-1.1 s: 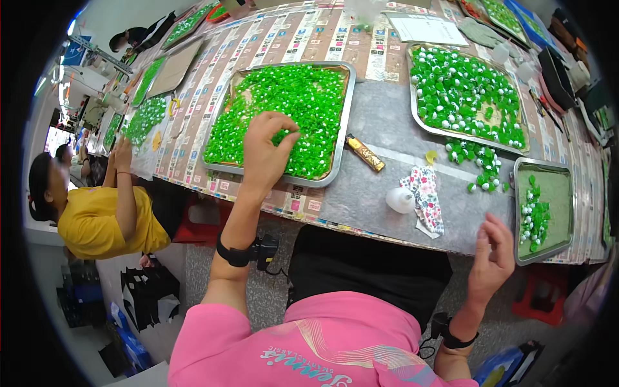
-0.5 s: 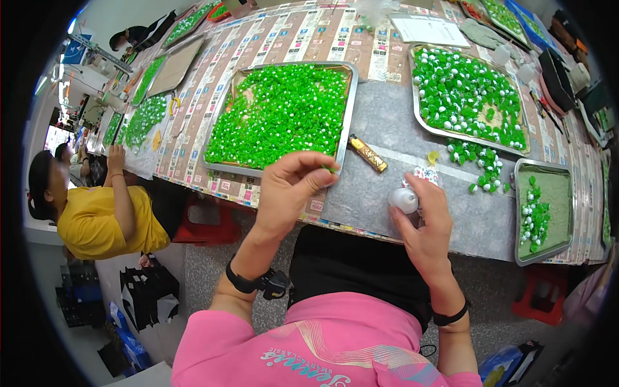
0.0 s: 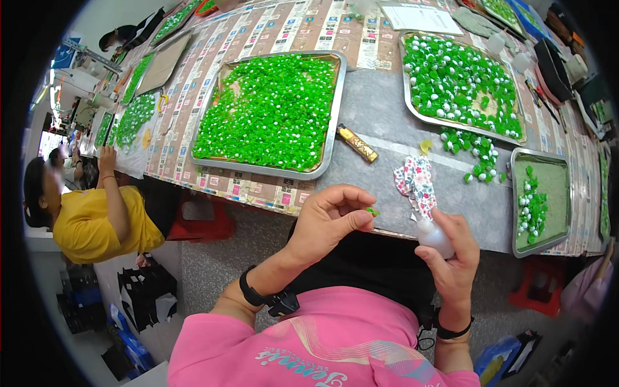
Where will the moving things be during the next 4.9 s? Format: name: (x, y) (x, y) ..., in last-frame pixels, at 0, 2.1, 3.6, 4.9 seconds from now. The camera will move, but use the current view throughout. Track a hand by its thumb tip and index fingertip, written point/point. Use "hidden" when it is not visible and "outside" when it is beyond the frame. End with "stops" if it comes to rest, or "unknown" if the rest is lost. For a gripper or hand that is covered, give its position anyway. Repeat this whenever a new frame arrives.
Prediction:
small translucent white glue bottle: (434, 238) (449, 245) (420, 214) (393, 192)
small green figurine body: (371, 211) (387, 215) (373, 216) (396, 237)
left hand: (368, 215)/(370, 206) (380, 212)/(384, 214) (367, 215)/(371, 212) (387, 236)/(393, 229)
right hand: (416, 250)/(437, 210) (426, 254)/(451, 235) (405, 222)/(422, 202) (410, 251)/(413, 236)

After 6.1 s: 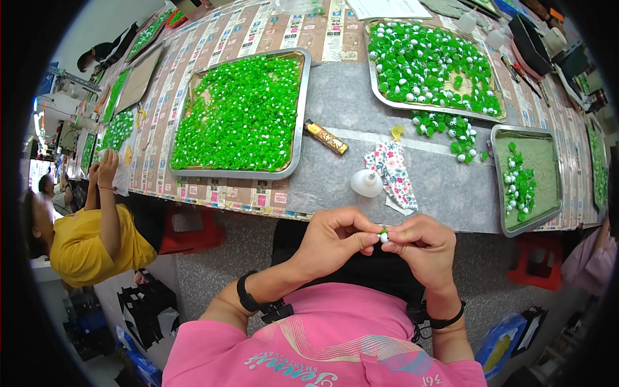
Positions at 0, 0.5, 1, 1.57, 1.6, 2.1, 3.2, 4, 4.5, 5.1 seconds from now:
small translucent white glue bottle: (367, 183) (367, 183) (367, 183) (367, 183) (367, 183) (367, 183) (367, 183) (367, 183) (373, 186) (434, 235)
small green figurine body: hidden hidden hidden hidden hidden hidden hidden hidden (319, 177) (359, 202)
left hand: (375, 237)/(379, 231) (380, 238)/(381, 232) (376, 232)/(386, 217) (373, 237)/(381, 225) (373, 237)/(382, 226) (372, 222)/(386, 219) (249, 146)/(246, 137) (259, 131)/(256, 128) (309, 178)/(311, 169) (353, 207)/(355, 196)
right hand: (389, 245)/(392, 237) (392, 246)/(396, 231) (391, 235)/(391, 221) (390, 241)/(388, 228) (390, 240)/(389, 228) (388, 234)/(389, 219) (535, 192)/(542, 188) (432, 200)/(438, 188) (369, 198)/(376, 167) (407, 248)/(435, 223)

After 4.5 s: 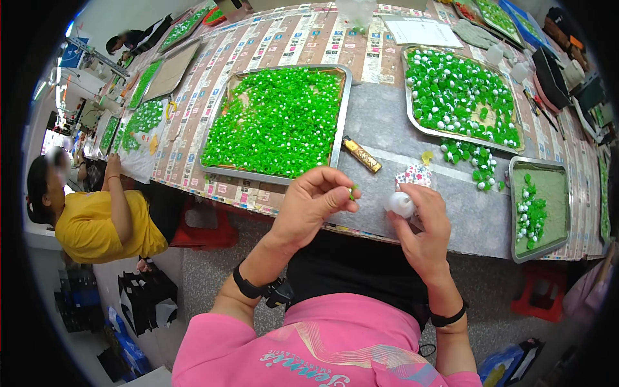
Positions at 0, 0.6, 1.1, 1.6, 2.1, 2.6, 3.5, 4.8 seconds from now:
small translucent white glue bottle: (400, 204) (451, 254) (446, 253) (449, 252) (447, 249) (446, 251) (423, 221) (397, 201)
small green figurine body: (353, 192) (386, 219) (388, 221) (390, 218) (390, 219) (390, 219) (381, 220) (387, 236)
left hand: (344, 191)/(345, 183) (379, 222)/(382, 212) (383, 226)/(385, 217) (383, 221)/(386, 217) (382, 216)/(387, 216) (383, 219)/(386, 216) (375, 217)/(378, 214) (380, 236)/(385, 228)
right hand: (395, 216)/(405, 187) (426, 264)/(453, 243) (425, 263)/(449, 243) (427, 261)/(451, 242) (426, 259)/(450, 239) (424, 259)/(449, 241) (410, 229)/(425, 211) (431, 224)/(430, 211)

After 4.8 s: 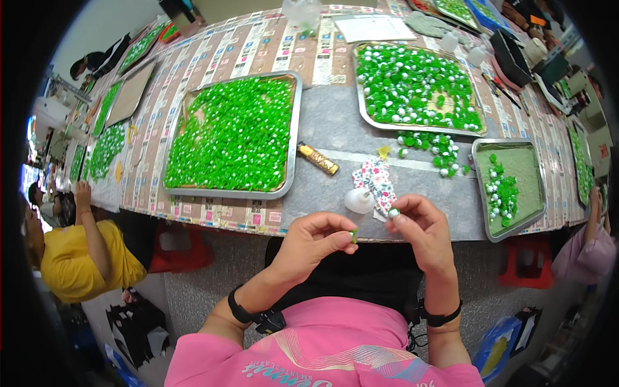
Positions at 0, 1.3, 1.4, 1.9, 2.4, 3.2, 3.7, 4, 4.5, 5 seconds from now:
small green figurine body: (354, 235) (366, 239) (367, 239) (370, 243) (369, 250) stops
green and white figurine head: (394, 213) (370, 242) (370, 242) (375, 243) (372, 245) (374, 245) (370, 242) (367, 242) (369, 247) (369, 249)
left hand: (347, 236)/(352, 228) (361, 244)/(362, 243) (361, 245)/(362, 241) (364, 243)/(367, 238) (364, 245)/(368, 241) (366, 249)/(367, 241) (365, 248)/(370, 234) (360, 248)/(368, 233) (363, 251)/(372, 240) (360, 253)/(361, 243)
right hand: (397, 217)/(395, 205) (372, 249)/(374, 235) (373, 249)/(375, 235) (379, 249)/(381, 237) (378, 250)/(377, 240) (380, 250)/(375, 239) (382, 243)/(378, 228) (376, 248)/(368, 237) (376, 254)/(371, 244) (367, 262)/(372, 240)

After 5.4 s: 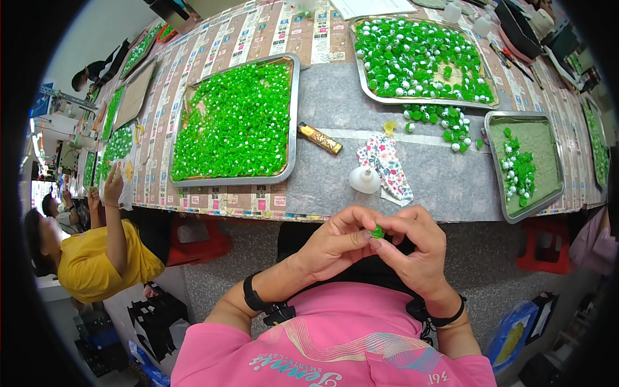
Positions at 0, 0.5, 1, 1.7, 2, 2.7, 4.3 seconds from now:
small translucent white glue bottle: (365, 180) (365, 180) (365, 180) (365, 180) (364, 179) (432, 222) (427, 228)
small green figurine body: hidden hidden hidden hidden (263, 145) (353, 202) hidden
left hand: (368, 239)/(370, 226) (277, 171)/(280, 162) (245, 150)/(244, 139) (239, 138)/(235, 134) (258, 151)/(257, 141) (344, 208)/(348, 196) unknown
right hand: (377, 240)/(381, 221) (522, 180)/(530, 171) (498, 179)/(505, 166) (382, 191)/(387, 161) (366, 193)/(369, 161) (410, 236)/(436, 208) (412, 237)/(431, 218)

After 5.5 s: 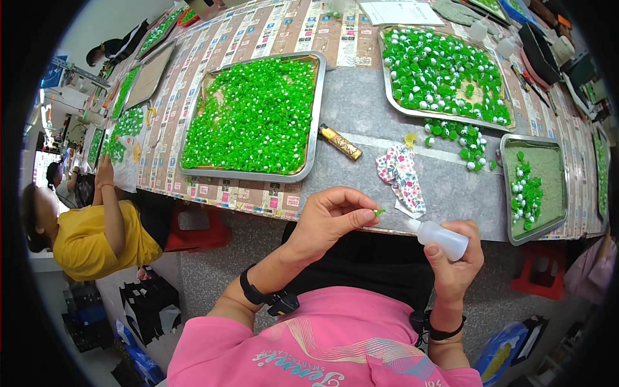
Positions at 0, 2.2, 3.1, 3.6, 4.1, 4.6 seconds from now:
small translucent white glue bottle: (441, 239) (432, 183) stops
small green figurine body: (379, 212) (370, 214) (394, 236) (395, 239) (396, 243) (393, 244)
green and white figurine head: (428, 141) hidden (412, 245) (405, 245) (403, 247) (399, 248)
left hand: (370, 214)/(373, 206) (363, 219)/(362, 206) (387, 239)/(389, 226) unknown
right hand: (424, 246)/(445, 229) (441, 151)/(433, 141) (413, 252)/(417, 237) (409, 253)/(411, 238) (408, 255)/(410, 245) (402, 255)/(404, 250)

